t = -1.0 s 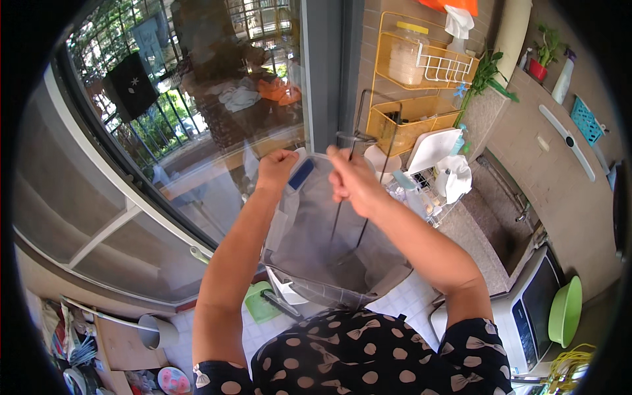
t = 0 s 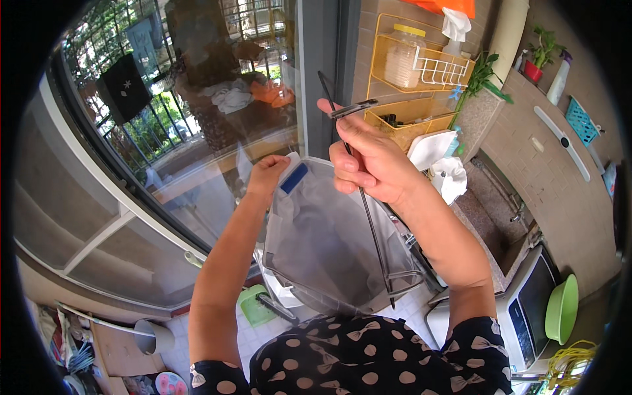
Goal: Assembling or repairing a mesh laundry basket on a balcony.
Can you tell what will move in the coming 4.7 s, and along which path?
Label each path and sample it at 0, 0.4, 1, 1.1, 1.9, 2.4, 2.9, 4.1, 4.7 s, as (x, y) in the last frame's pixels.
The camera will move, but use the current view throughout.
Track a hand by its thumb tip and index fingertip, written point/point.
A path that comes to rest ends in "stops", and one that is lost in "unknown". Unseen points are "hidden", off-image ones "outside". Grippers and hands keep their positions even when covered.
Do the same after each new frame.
black wire basket frame: (363, 193) (332, 170) (337, 222) (334, 222) (344, 216) (347, 225) (357, 236) (346, 234) (345, 238)
left hand: (286, 160)/(288, 161) (283, 160)/(286, 162) (284, 157)/(286, 160) (283, 159)/(285, 160) (278, 158)/(281, 159) (279, 158)/(281, 160) (277, 156)/(281, 157) (290, 167)/(287, 168) (290, 176)/(286, 171)
right hand: (345, 116)/(320, 110) (354, 98)/(324, 117) (336, 150)/(329, 160) (334, 151)/(331, 162) (346, 151)/(340, 142) (347, 157)/(336, 151) (349, 173)/(340, 167) (333, 177)/(325, 172) (332, 180)/(324, 174)

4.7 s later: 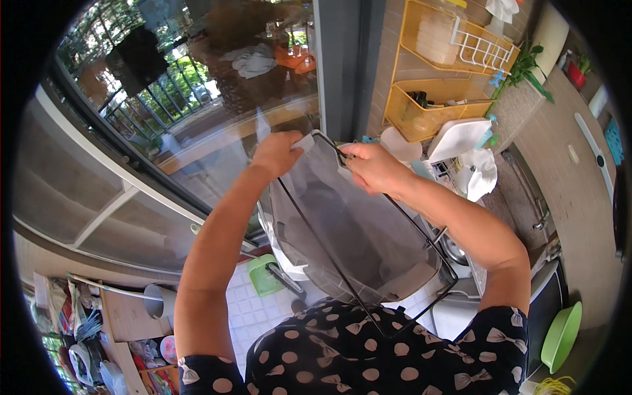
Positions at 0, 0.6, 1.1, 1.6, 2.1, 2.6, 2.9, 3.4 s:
gray mesh laundry bag: (348, 225) (348, 227) (346, 224) (361, 228) (353, 232) (359, 234) (359, 231) (354, 229)
left hand: (301, 150)/(298, 145) (297, 147)/(296, 135) (282, 165)/(281, 155) (364, 256)/(366, 229) (377, 312)/(397, 299) (378, 307)/(409, 294) (386, 300)/(420, 284) (388, 298)/(422, 280)
right hand: (347, 162)/(339, 153) (417, 220)/(395, 180) (420, 219)/(401, 184) (419, 210)/(402, 182) (462, 222)/(455, 216) (431, 236)/(432, 228) (437, 223)/(434, 218) (417, 250)/(422, 220)

